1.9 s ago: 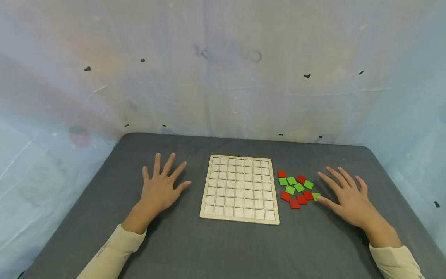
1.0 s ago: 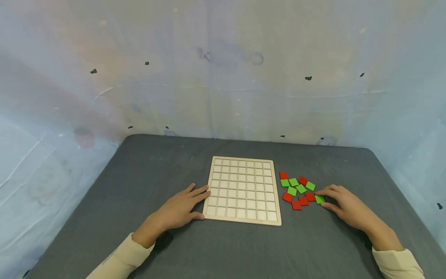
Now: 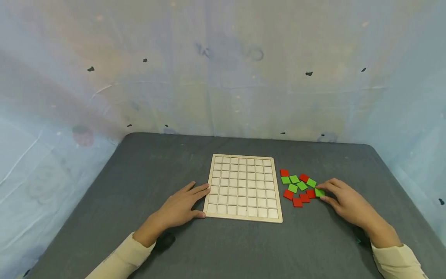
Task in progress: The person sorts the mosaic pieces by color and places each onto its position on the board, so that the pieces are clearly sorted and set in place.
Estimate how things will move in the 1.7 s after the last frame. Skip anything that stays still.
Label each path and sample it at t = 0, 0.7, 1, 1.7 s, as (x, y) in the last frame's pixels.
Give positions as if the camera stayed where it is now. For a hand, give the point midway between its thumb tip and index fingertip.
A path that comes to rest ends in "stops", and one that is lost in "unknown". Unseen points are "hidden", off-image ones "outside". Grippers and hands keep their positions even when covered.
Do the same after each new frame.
green square mosaic tile: (319, 192) (295, 190) (287, 189) (271, 185)
right hand: (316, 196) (293, 193) (283, 192) (268, 187)

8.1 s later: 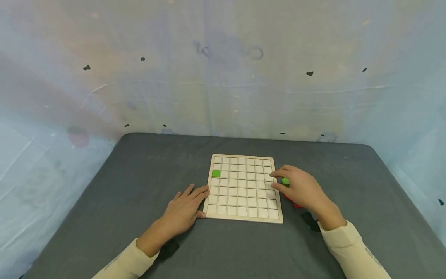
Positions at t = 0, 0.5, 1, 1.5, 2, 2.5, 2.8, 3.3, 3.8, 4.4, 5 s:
right hand: (269, 182) (293, 184) (307, 183) (308, 185) (310, 186) (311, 188) (311, 188) (312, 189) (313, 186) (311, 184) (304, 185)

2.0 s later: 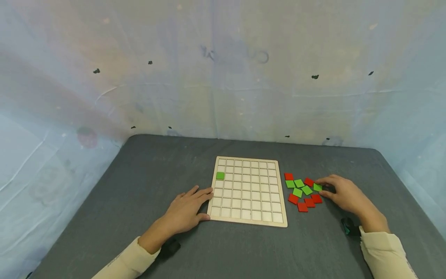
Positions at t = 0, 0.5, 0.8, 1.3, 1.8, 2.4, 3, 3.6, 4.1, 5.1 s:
green square mosaic tile: (318, 188) (319, 189) (320, 190) (320, 189) (320, 188) (318, 185) (312, 187) (306, 188) (298, 189) (272, 190)
right hand: (315, 190) (316, 191) (316, 192) (317, 192) (318, 190) (315, 187) (309, 188) (305, 190) (296, 191) (270, 194)

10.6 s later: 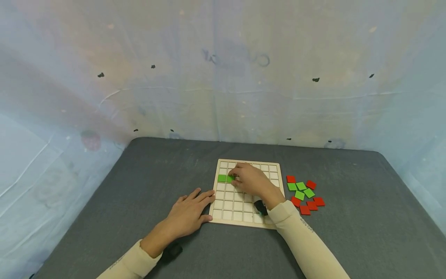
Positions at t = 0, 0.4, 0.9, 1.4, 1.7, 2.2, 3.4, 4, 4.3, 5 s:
right hand: (226, 181) (227, 183) (250, 193) (289, 198) (302, 195) (305, 195) stops

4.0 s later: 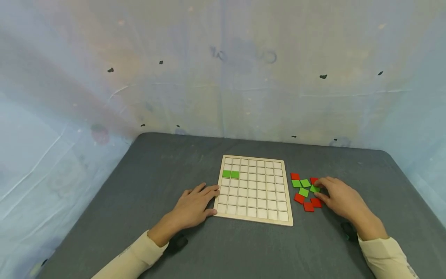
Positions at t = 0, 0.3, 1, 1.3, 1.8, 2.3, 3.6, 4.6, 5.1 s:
right hand: (312, 193) (312, 193) (310, 192) (311, 192) (311, 192) (312, 190) (311, 189) (309, 188) (303, 188)

